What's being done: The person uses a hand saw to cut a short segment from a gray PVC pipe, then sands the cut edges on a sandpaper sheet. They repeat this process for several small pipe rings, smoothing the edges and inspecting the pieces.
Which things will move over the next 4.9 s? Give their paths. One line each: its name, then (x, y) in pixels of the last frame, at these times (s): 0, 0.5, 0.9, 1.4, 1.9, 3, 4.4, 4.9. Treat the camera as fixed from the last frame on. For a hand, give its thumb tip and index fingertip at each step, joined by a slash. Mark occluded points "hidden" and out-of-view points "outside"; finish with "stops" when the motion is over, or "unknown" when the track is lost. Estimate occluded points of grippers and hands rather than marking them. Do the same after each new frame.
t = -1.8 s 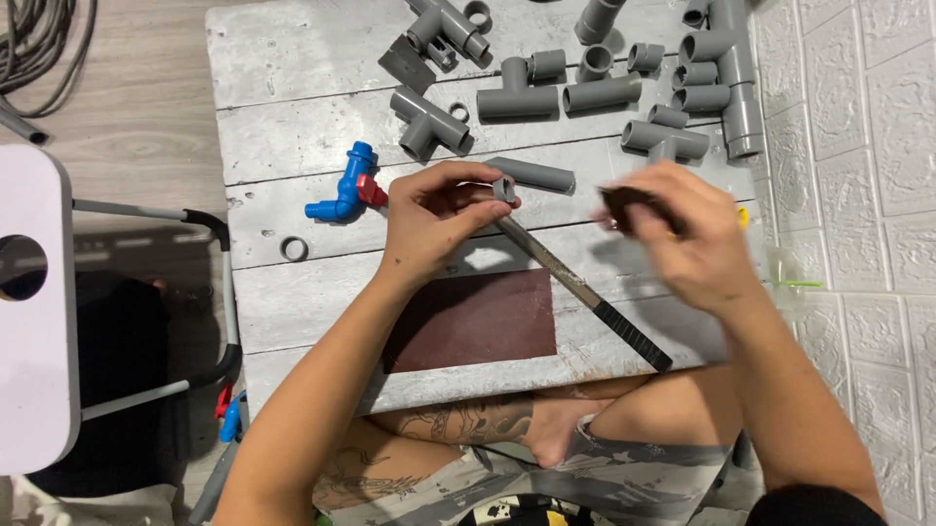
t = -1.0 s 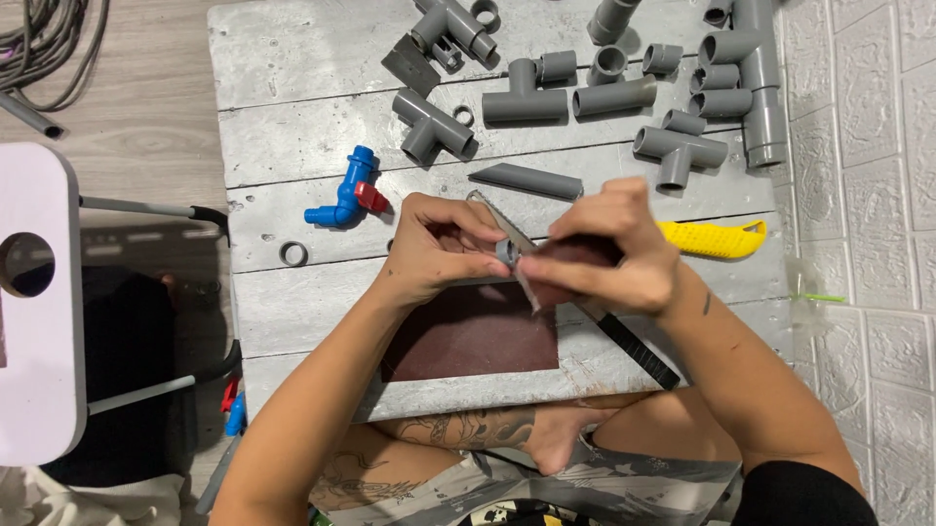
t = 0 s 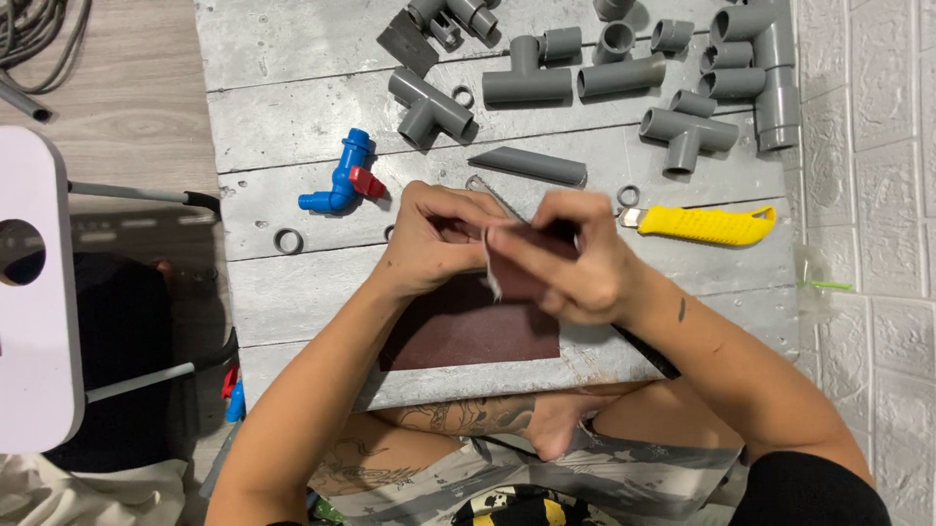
small folded sandpaper piece: (526, 260) (531, 247) (547, 248) (556, 250) (567, 213) (534, 228) (536, 246) (533, 236)
small gray PVC ring: hidden hidden hidden hidden (515, 237) (489, 226) hidden hidden
left hand: (515, 256)/(512, 224) (507, 243)/(501, 211) (517, 251)/(514, 216) (513, 246)/(514, 211) (513, 251)/(514, 211) (501, 237)/(499, 202) (504, 234)/(501, 211) (493, 231)/(496, 203)
right hand: (552, 303)/(497, 235) (516, 266)/(493, 246) (545, 297)/(508, 258) (556, 300)/(521, 259) (558, 257)/(528, 218) (525, 251)/(492, 223) (557, 262)/(513, 244) (571, 285)/(509, 241)

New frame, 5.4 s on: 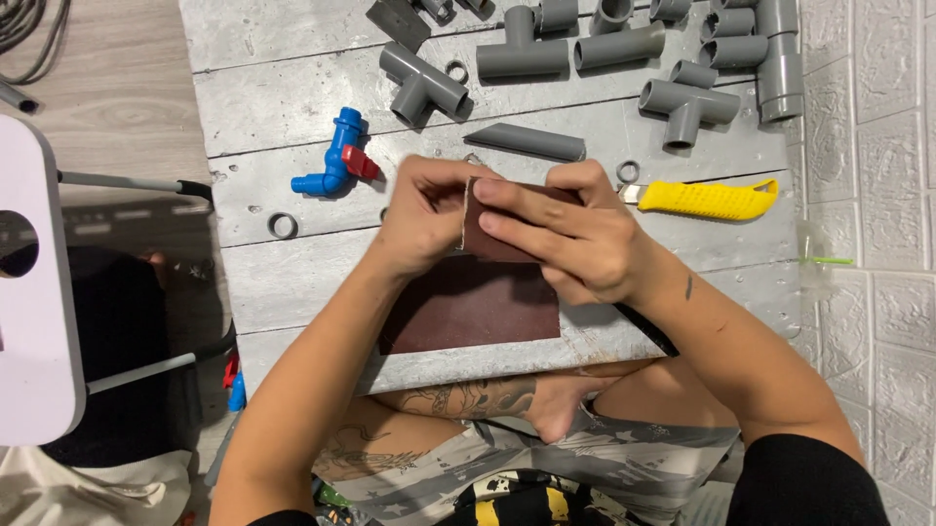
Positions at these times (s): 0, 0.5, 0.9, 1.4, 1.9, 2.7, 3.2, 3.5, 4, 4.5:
small folded sandpaper piece: (512, 221) (637, 85) (617, 89) stops
small gray PVC ring: hidden (525, 156) (659, 258) (596, 259) (505, 271) (498, 269) (500, 275) (506, 280) (542, 271) (497, 276)
left hand: (503, 204)/(508, 180) (514, 163)/(535, 144) (645, 272)/(664, 247) (437, 281)/(471, 255) (467, 298)/(474, 270) (474, 298)/(475, 254) stops
right hand: (548, 273)/(479, 222) (635, 150)/(630, 87) (670, 257)/(668, 246) (594, 268)/(596, 241) (522, 288)/(519, 259) (504, 283)/(499, 271) (508, 282)/(499, 286) (512, 290)/(503, 294) (551, 280)/(539, 281) (497, 283)/(492, 277)

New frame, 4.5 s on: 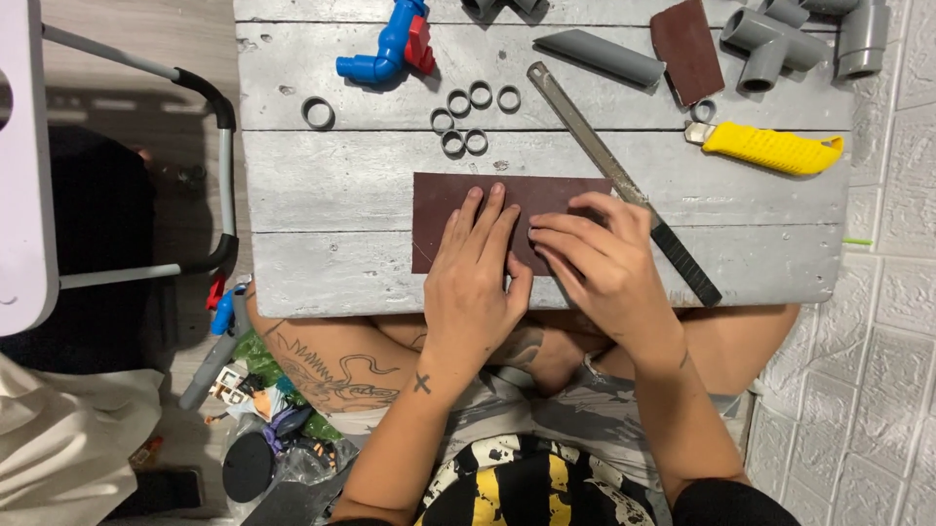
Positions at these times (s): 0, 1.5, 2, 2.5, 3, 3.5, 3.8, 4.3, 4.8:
small gray PVC ring: (537, 234) (562, 254) (548, 210) (642, 416) (606, 337) (596, 333) (590, 335) stops
small gray PVC ring: (475, 142) (475, 142) (475, 142) (500, 192) (531, 255) (572, 336) (571, 341) (561, 344) (557, 342)
small gray PVC ring: (459, 102) (459, 102) (459, 102) (455, 114) (563, 116) stops
left hand: (508, 257)/(517, 210) (507, 260)/(513, 208) (498, 259)/(505, 198) (449, 162)/(471, 146) (531, 252)/(551, 228) (587, 333)/(589, 329) (590, 349)/(585, 335) (591, 362)/(579, 332) (582, 360)/(573, 330)
right hand: (535, 242)/(532, 234) (555, 257)/(551, 246) (542, 208)/(540, 193) (637, 439)/(687, 423) (628, 351)/(619, 339) (599, 329)/(612, 339) (592, 325)/(608, 345) (594, 342)/(600, 333) (598, 344)/(597, 337)

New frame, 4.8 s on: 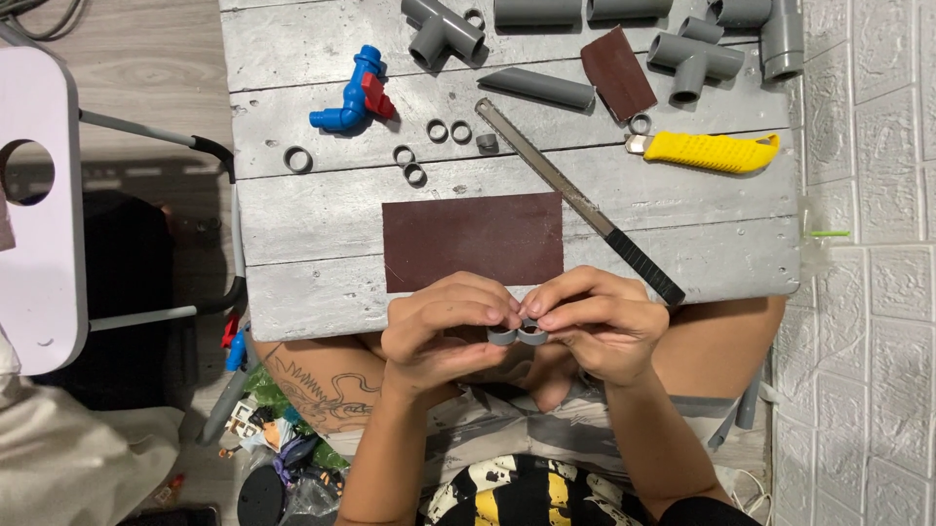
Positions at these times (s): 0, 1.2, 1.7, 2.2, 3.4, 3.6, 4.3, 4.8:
small gray PVC ring: (532, 332) (618, 202) (621, 192) (623, 183) (619, 151) (571, 250) (536, 315) (539, 308)
small gray PVC ring: (641, 124) (641, 124) (641, 124) hidden (641, 144) (591, 242) (568, 317) (569, 311)
gray PVC pipe with slanted end: (538, 88) (538, 88) (544, 71) (397, 237) (470, 290) (479, 314) (455, 339) (462, 330)
large rectangular sandpaper sheet: (472, 241) (472, 241) (472, 241) (472, 241) (500, 255) (507, 248) stops
small gray PVC ring: (502, 333) hidden hidden (463, 168) stops
left hand: (519, 346)/(506, 318) (495, 153)/(499, 133) (532, 87)/(552, 67) (404, 246)/(401, 225) (488, 287)/(484, 266) (530, 287)/(524, 257) (525, 307)/(519, 307) (534, 305)/(520, 291)
right hand: (541, 334)/(544, 329) (611, 206)/(623, 204) (610, 161)/(631, 152) (596, 117)/(606, 83) (620, 166)/(616, 140) (574, 267)/(560, 234) (538, 319)/(546, 303) (549, 316)/(554, 299)

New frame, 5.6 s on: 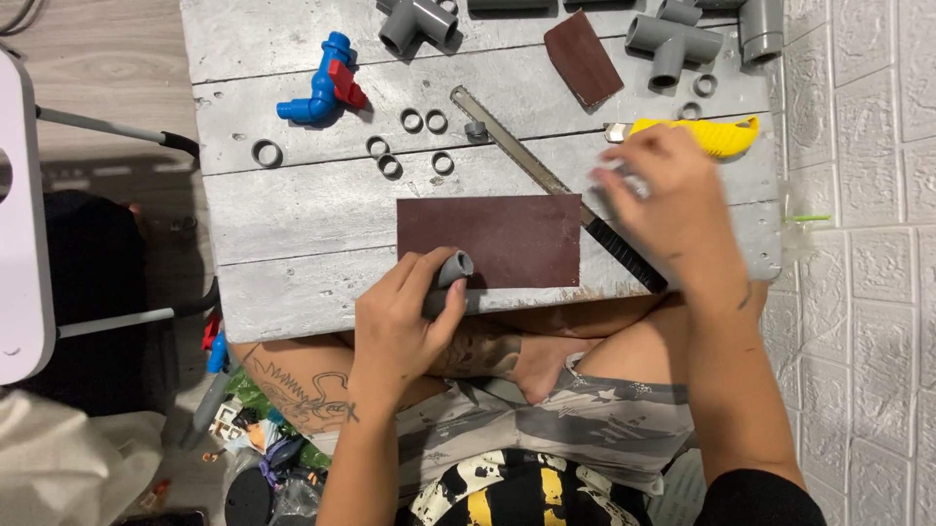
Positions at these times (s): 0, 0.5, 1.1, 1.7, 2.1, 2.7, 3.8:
small folded sandpaper piece: (584, 61) (566, 53) (527, 258) (507, 166) (474, 79) (498, 91) (493, 142)
gray PVC pipe with slanted end: (443, 278) (433, 277) (495, 285) (458, 232) (453, 135) (466, 130) hidden
large rectangular sandpaper sheet: (488, 243) (462, 245) (455, 263) stops
left hand: (456, 278)/(454, 257) (449, 276)/(441, 250) (511, 290)/(504, 263) (495, 171)/(482, 193) (487, 137)/(486, 170) (502, 149)/(494, 185) (493, 208)/(485, 228)
right hand: (597, 170)/(606, 158) (567, 86)/(581, 60) (541, 290)/(521, 256) (539, 230)/(489, 148) (522, 150)/(475, 87) (537, 170)/(483, 114) (535, 221)/(481, 171)

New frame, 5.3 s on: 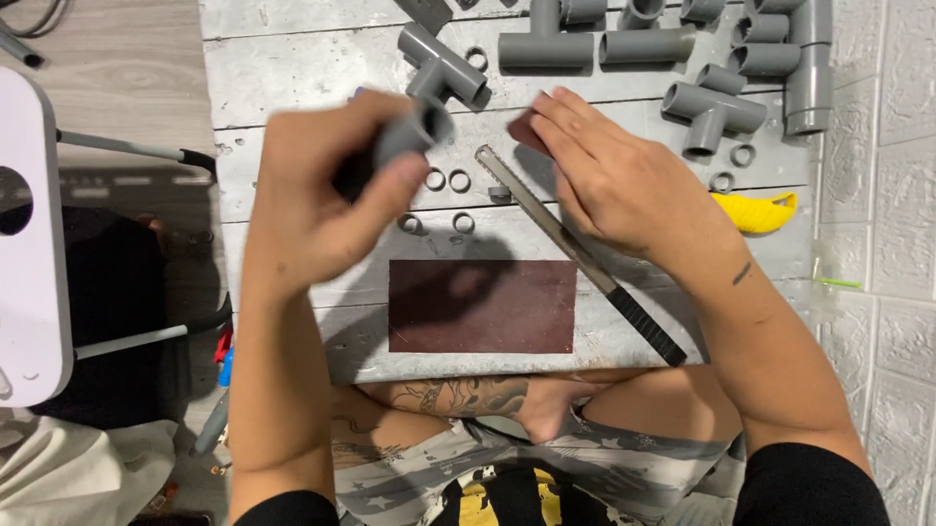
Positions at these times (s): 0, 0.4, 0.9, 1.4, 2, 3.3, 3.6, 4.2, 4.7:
small folded sandpaper piece: (538, 129) (573, 125) stops
gray PVC pipe with slanted end: (395, 143) (323, 247) (336, 299) (336, 299) (404, 361) hidden hidden hidden hidden
small gray PVC ring: (464, 224) (464, 224) (504, 205) (507, 214) (489, 237) (477, 219) (481, 218) (493, 221) (480, 195)
small gray PVC ring: (409, 224) (409, 224) (409, 224) (409, 224) (409, 224) (409, 224) (409, 224) (441, 214) hidden
small gray PVC ring: (434, 180) (434, 180) (434, 167) (447, 189) (462, 215) (462, 215) (462, 215) (469, 218) hidden
small gray PVC ring: (459, 181) (459, 181) (460, 168) (493, 193) (497, 201) (474, 201) (477, 202) (490, 188) (473, 163)
left hand: (422, 165)/(436, 145) (344, 248)/(342, 212) (487, 206)/(455, 141) (488, 247)/(484, 186) (420, 351)/(400, 344) (532, 412)/(523, 423) (442, 301)/(436, 297) (451, 250)/(455, 201) (436, 211)/(443, 186)
right hand: (564, 163)/(534, 114) (508, 197)/(513, 172) (504, 213)/(514, 193) (511, 224)/(533, 206) (511, 233)/(511, 207) (487, 226)/(488, 204) (484, 229)/(495, 219) (503, 233)/(487, 200) (487, 201)/(484, 187)

